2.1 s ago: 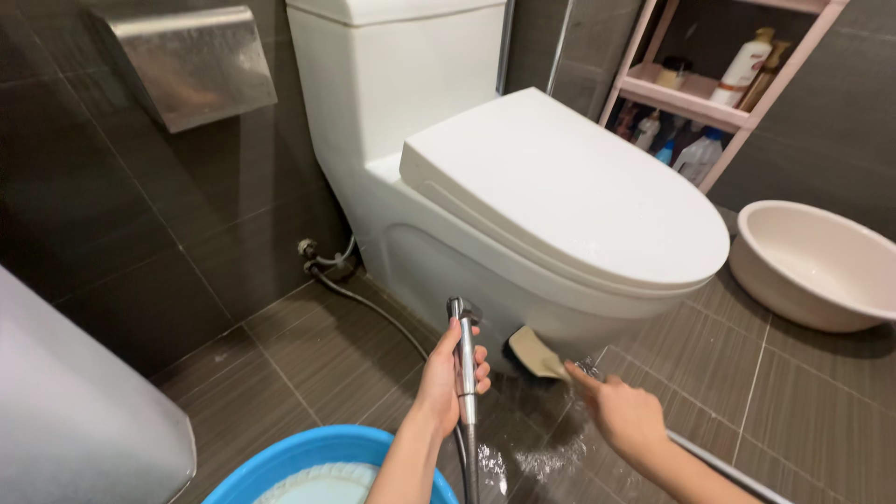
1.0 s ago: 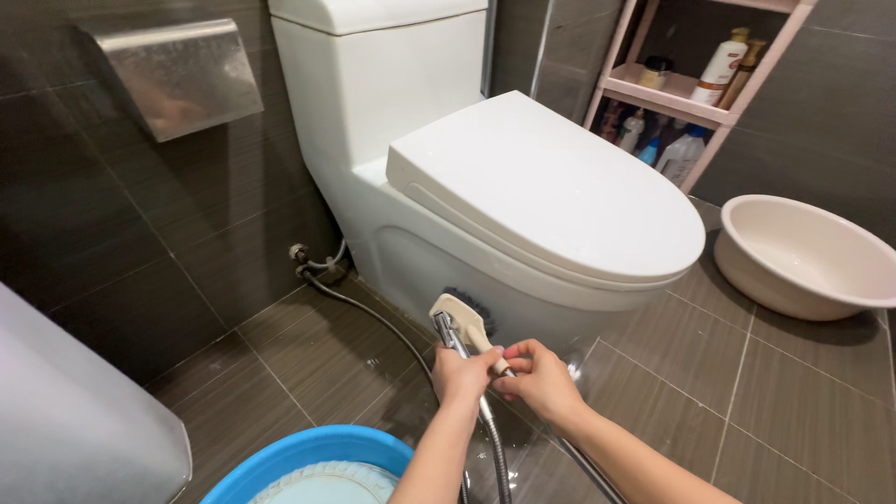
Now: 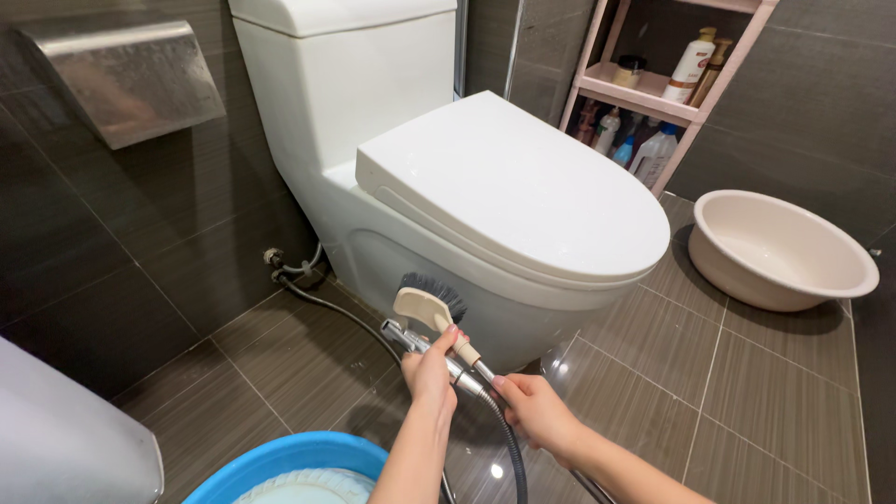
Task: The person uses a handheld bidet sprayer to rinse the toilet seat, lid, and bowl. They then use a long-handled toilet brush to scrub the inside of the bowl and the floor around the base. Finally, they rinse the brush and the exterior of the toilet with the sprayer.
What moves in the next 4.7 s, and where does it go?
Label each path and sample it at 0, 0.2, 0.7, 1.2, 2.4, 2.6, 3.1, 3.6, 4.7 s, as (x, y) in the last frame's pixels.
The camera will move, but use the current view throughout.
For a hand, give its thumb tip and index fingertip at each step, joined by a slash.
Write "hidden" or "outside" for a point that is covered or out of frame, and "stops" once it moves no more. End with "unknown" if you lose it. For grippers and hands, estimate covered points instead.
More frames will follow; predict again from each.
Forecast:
chrome handheld bidet sprayer: (451, 368) (449, 366) (463, 373) (447, 349) (448, 358) (456, 357) (462, 363) (505, 337) (516, 322)
long-handled beige scrub brush: (472, 360) (476, 362) (497, 350) (476, 322) (556, 347) (475, 297) (613, 357) (626, 362) (550, 306)
left hand: (455, 328)/(444, 324) (460, 329)/(452, 328) (439, 331)/(471, 343) (432, 314)/(455, 322) (429, 319)/(460, 323) (437, 321)/(468, 326) (443, 321)/(479, 321) (490, 293)/(522, 294) (502, 280)/(530, 284)
right hand: (498, 379)/(496, 405) (505, 382)/(499, 405) (520, 378)/(517, 357) (520, 374)/(491, 324) (611, 408)/(568, 345) (526, 363)/(497, 302) (663, 425)/(623, 355) (684, 426)/(643, 358) (616, 371)/(577, 309)

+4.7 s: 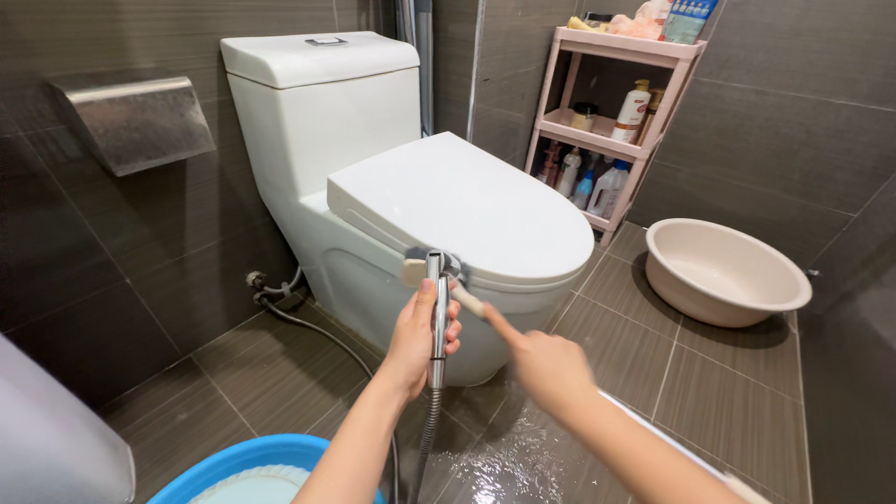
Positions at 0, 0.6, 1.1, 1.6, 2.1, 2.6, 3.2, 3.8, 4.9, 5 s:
chrome handheld bidet sprayer: (440, 316) (443, 318) (455, 326) (352, 301) (324, 276) (282, 250) (299, 251) (282, 233) (287, 230) (289, 229)
long-handled beige scrub brush: (477, 307) (491, 316) (553, 339) (413, 282) (406, 291) (389, 278) (410, 273) (362, 240) (332, 223) (329, 224)
left hand: (424, 281)/(453, 286) (427, 279)/(456, 286) (440, 285)/(468, 292) (328, 267)/(366, 271) (300, 240)/(340, 247) (272, 216)/(303, 230) (291, 220)/(317, 233) (269, 206)/(300, 220) (274, 200)/(305, 215) (279, 199)/(308, 215)
right hand: (534, 359)/(499, 307) (543, 358)/(514, 314) (609, 378)/(572, 330) (459, 320)/(425, 277) (451, 336)/(419, 286) (434, 318)/(401, 270) (454, 313)/(421, 270) (411, 278)/(381, 236) (375, 261)/(350, 217) (374, 266)/(352, 222)

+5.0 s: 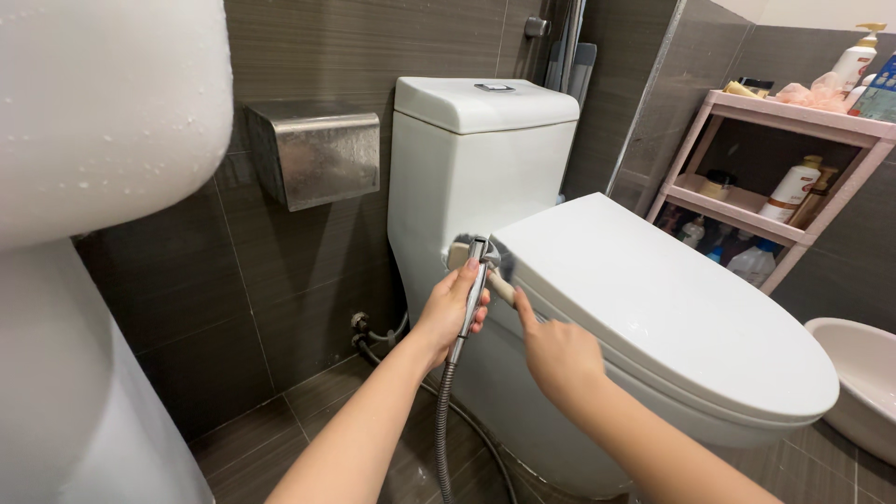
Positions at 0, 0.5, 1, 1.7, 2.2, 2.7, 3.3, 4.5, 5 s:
chrome handheld bidet sprayer: (472, 295) (465, 299) (478, 334) (640, 412) (683, 455) (713, 481) (676, 457) (480, 440) (488, 438)
long-handled beige scrub brush: (505, 291) (512, 288) (613, 388) (692, 457) outside outside outside (560, 461) (576, 474)
left hand: (471, 261)/(490, 280) (464, 264)/(483, 279) (481, 295)/(501, 309) (654, 365)/(670, 386) (701, 406)/(712, 425) (734, 438)/(744, 457) (689, 415)/(700, 431) (465, 403)/(487, 412) (476, 402)/(499, 410)
right hand: (557, 352)/(532, 292) (557, 345)/(533, 286) (685, 462)/(638, 385) outside/(729, 459) outside outside outside outside/(566, 458) outside/(583, 472)

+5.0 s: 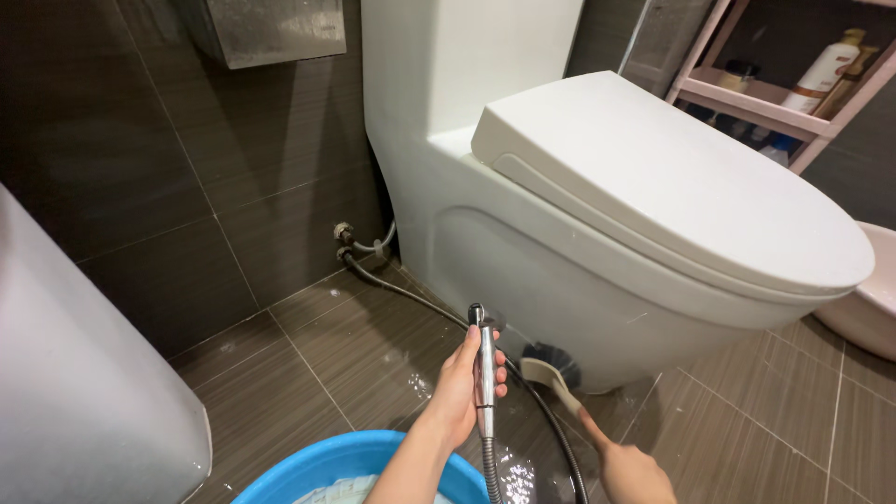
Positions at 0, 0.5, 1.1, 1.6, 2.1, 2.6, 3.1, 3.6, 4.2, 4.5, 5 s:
chrome handheld bidet sprayer: (484, 367) (551, 336) (553, 352) (578, 356) (715, 399) (679, 389) (676, 391) (657, 391) (651, 390) (662, 400) (704, 410)
long-handled beige scrub brush: (574, 405) (605, 389) (577, 382) (561, 404) (634, 466) (766, 441) (841, 436) (811, 417) (872, 441) (685, 388) (732, 389)
left hand: (472, 329)/(497, 338) (540, 295)/(567, 299) (548, 303)/(573, 312) (578, 311)/(603, 321) (722, 346)/(732, 371) (690, 334)/(705, 347) (687, 337)/(704, 349) (666, 334)/(687, 347) (663, 339)/(679, 350) (671, 349)/(689, 360) (712, 355)/(727, 373)
right hand: (617, 454)/(581, 402) (660, 456)/(624, 397) (612, 428)/(616, 423) (583, 450)/(576, 448) outside/(655, 480) outside/(802, 450) outside/(883, 431) outside/(825, 406) outside/(846, 414) (766, 465)/(703, 380) (820, 471)/(755, 390)

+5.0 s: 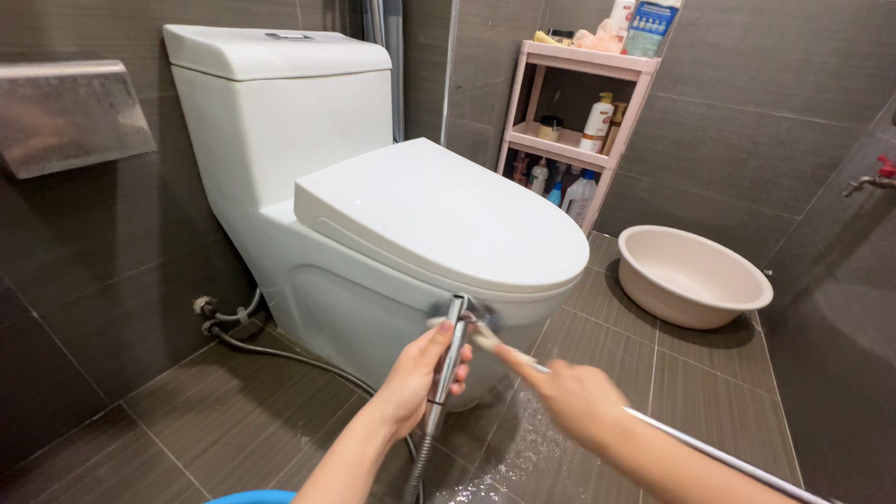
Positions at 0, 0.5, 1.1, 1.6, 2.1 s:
chrome handheld bidet sprayer: (449, 360) (425, 350) (417, 344) (389, 356) (385, 361)
long-handled beige scrub brush: (496, 346) (620, 341) (553, 355) (438, 336) (485, 353)
left hand: (443, 319)/(468, 331) (418, 313)/(448, 320) (408, 308)/(438, 313) (381, 317)/(412, 326) (378, 320)/(405, 331)
right hand: (554, 388)/(505, 341) (667, 377)/(614, 339) (613, 395)/(557, 352) (504, 387)/(455, 333) (538, 389)/(493, 346)

